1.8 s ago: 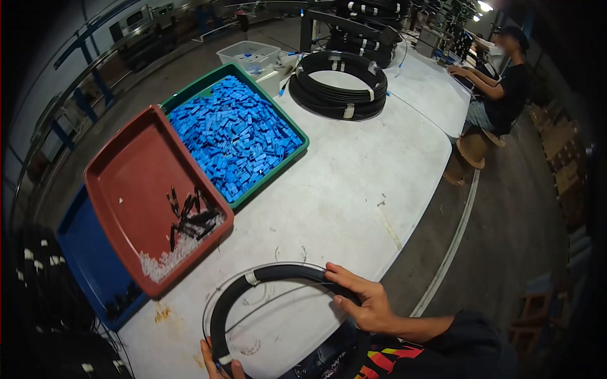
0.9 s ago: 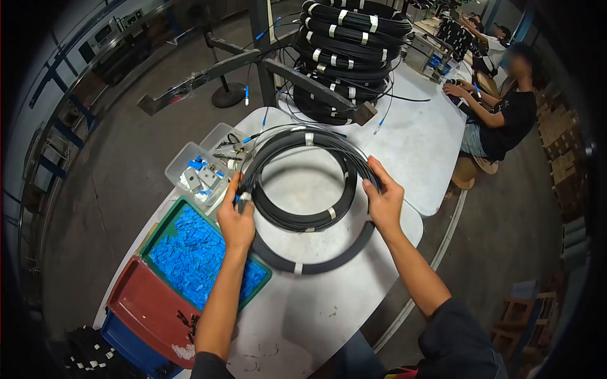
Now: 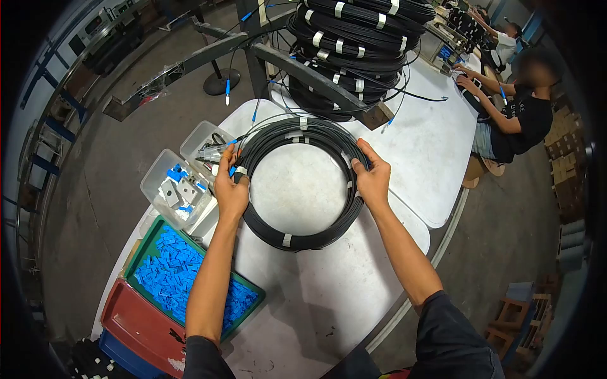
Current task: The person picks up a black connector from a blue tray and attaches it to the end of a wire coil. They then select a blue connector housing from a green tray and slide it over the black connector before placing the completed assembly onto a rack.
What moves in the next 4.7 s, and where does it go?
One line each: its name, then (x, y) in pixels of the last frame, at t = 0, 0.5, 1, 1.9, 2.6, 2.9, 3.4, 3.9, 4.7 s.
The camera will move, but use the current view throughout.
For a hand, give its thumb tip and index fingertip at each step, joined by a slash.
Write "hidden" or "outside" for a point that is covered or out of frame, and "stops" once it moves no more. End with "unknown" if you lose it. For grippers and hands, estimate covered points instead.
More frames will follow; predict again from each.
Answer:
black taped cable coil with blue connectors: (301, 184) (300, 183) (300, 183) (300, 172) stops
black taped cable coil with bare ends: hidden hidden hidden (92, 358) (92, 358) (91, 360) outside outside outside
left hand: (244, 179)/(231, 145) (255, 198)/(227, 170) (254, 205)/(232, 170) (215, 378)/(202, 368) outside unknown
right hand: (354, 162)/(357, 143) (351, 178)/(365, 145) (354, 182)/(362, 147) (250, 373)/(250, 367) (81, 363)/(71, 338) (83, 360)/(66, 340) outside/(115, 362) outside outside

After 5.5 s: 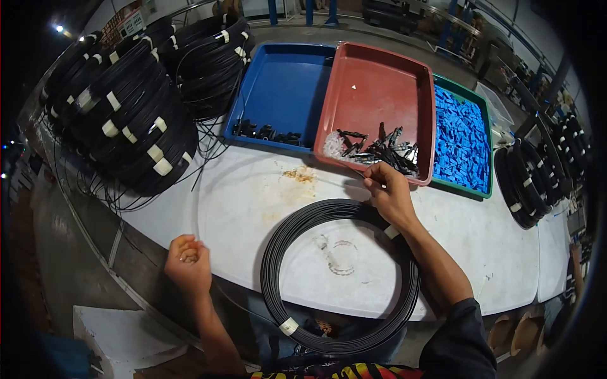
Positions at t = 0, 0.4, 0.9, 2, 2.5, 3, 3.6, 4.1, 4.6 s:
black taped cable coil with bare ends: (340, 277) (340, 275) (346, 278) (361, 276) (360, 277) (357, 275) (356, 275) (354, 270) (354, 271)
left hand: (198, 243)/(191, 237) (217, 219)/(208, 213) (314, 234)/(316, 209) (369, 210)/(397, 201) (375, 234)/(390, 210) (311, 254)/(326, 230) (278, 146)/(281, 138) (267, 127)/(274, 127) (254, 120)/(255, 117)
right hand: (365, 183)/(367, 178) (378, 170)/(378, 164) (428, 169)/(430, 154) (382, 118)/(381, 118) (376, 152)/(377, 151) (358, 179)/(359, 176) (355, 187)/(355, 182) (350, 196)/(355, 192) (348, 199)/(353, 194)

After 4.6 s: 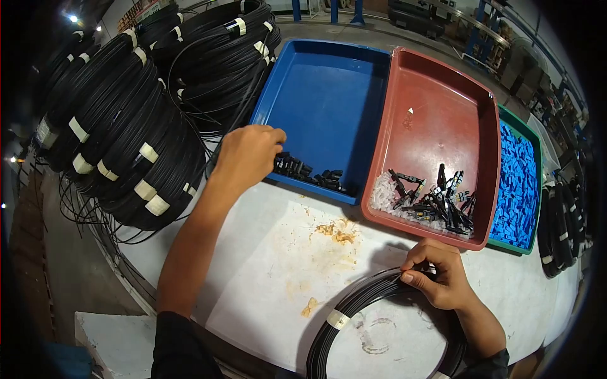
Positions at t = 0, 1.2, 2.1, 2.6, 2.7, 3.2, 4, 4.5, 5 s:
black taped cable coil with bare ends: (386, 341) (389, 340) (396, 347) (395, 351) (396, 352) (409, 355) stops
small black connector cap: hidden (282, 144) (276, 146) (448, 229) (463, 242) (450, 267) (450, 271) stops
left hand: (278, 147)/(280, 142) (278, 147)/(287, 132) (277, 151)/(279, 145) (442, 234)/(445, 222) (460, 248)/(462, 236) (441, 273)/(450, 264) (441, 277)/(448, 268) (439, 282)/(448, 273) (442, 281)/(446, 273)
right hand: (400, 278)/(407, 272) (400, 278)/(405, 272) (410, 275)/(416, 270) (473, 260)/(476, 258) (473, 263)/(475, 262) (467, 279)/(471, 279) (466, 279)/(472, 279) (465, 282)/(467, 280) (463, 284)/(469, 283)

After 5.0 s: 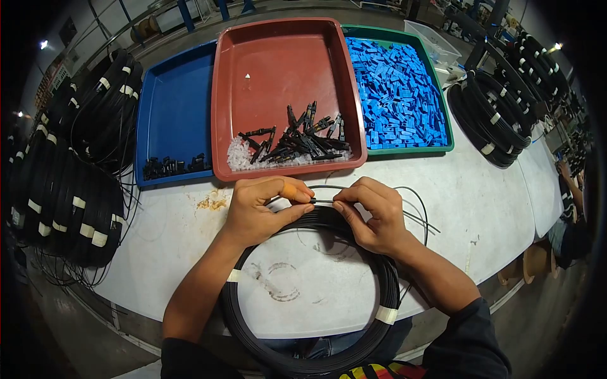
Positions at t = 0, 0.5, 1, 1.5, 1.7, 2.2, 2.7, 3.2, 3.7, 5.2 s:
black taped cable coil with bare ends: (309, 291) (310, 292) (310, 293) (308, 295) (308, 295) (310, 293) (313, 279) (306, 263) (306, 285) (306, 294)
small black connector cap: (312, 201) (320, 204) (319, 207) (315, 209) (316, 209) (317, 209) (320, 210) stops
long black connector body: hidden hidden hidden hidden hidden hidden hidden hidden (328, 140) (305, 213)
left hand: (308, 208)/(304, 199) (309, 210)/(308, 200) (311, 220)/(313, 215) (311, 217)/(309, 216) (308, 219)/(307, 216) (303, 217)/(308, 209) (313, 158)/(318, 150) (324, 151)/(327, 143) (326, 152)/(329, 130) (312, 213)/(311, 199)
right hand: (337, 204)/(340, 201) (333, 210)/(333, 198) (329, 220)/(323, 206) (329, 222)/(322, 209) (329, 221)/(323, 209) (330, 222)/(324, 210) (329, 222)/(326, 211) (332, 226)/(326, 210) (333, 223)/(326, 212) (329, 220)/(324, 211)

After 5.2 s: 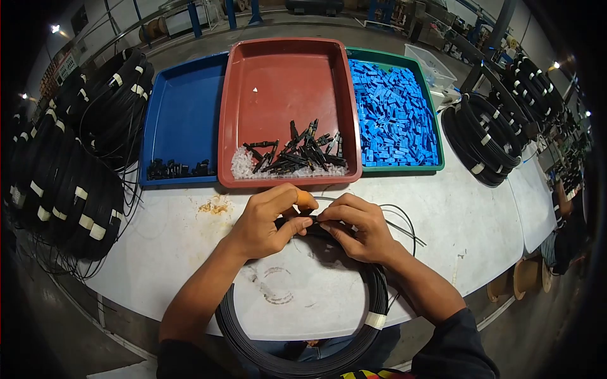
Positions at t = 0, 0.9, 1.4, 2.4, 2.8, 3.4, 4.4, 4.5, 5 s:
small black connector cap: (319, 221) (327, 216) (329, 215) (332, 218) (331, 217) (328, 217) stops
long black connector body: (303, 220) (315, 216) (305, 213) (310, 217) (309, 218) (304, 216) (311, 220) stops
left hand: (309, 220)/(310, 207) (305, 218)/(310, 207) (311, 223)/(313, 200) (312, 223)/(295, 219) (312, 226)/(292, 224) (312, 222)/(292, 223) (317, 229)/(302, 225) (315, 226)/(303, 221) (311, 227)/(309, 220)
right hand: (325, 228)/(321, 219) (331, 218)/(332, 211) (333, 218)/(331, 210) (331, 225)/(326, 208) (335, 223)/(335, 211) (333, 223)/(334, 213) (335, 227)/(333, 217) (336, 225)/(335, 215) (336, 222)/(336, 214)

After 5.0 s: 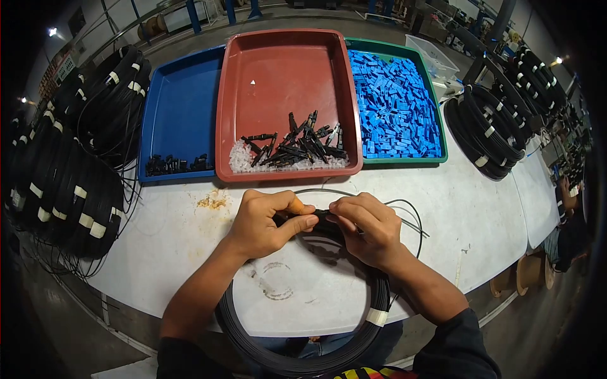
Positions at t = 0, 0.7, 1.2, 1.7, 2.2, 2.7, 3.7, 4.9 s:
small black connector cap: (325, 213) (325, 216) (327, 214) (328, 218) (326, 218) (328, 216) (325, 223) (310, 214)
long black connector body: (309, 214) (310, 217) (314, 217) (307, 221) (310, 222) (310, 221) (317, 227) (294, 215)
left hand: (310, 221)/(308, 214) (312, 220)/(309, 217) (313, 222)/(309, 220) (316, 224)/(312, 222) (313, 227)/(307, 225) (313, 228)/(312, 223) (313, 228)/(312, 232) (310, 221)/(308, 192)
right hand: (336, 216)/(335, 208) (337, 219)/(335, 211) (334, 218)/(332, 207) (346, 222)/(334, 213) (334, 217)/(332, 212) (340, 213)/(338, 210) (340, 226)/(333, 218) (348, 221)/(319, 210)

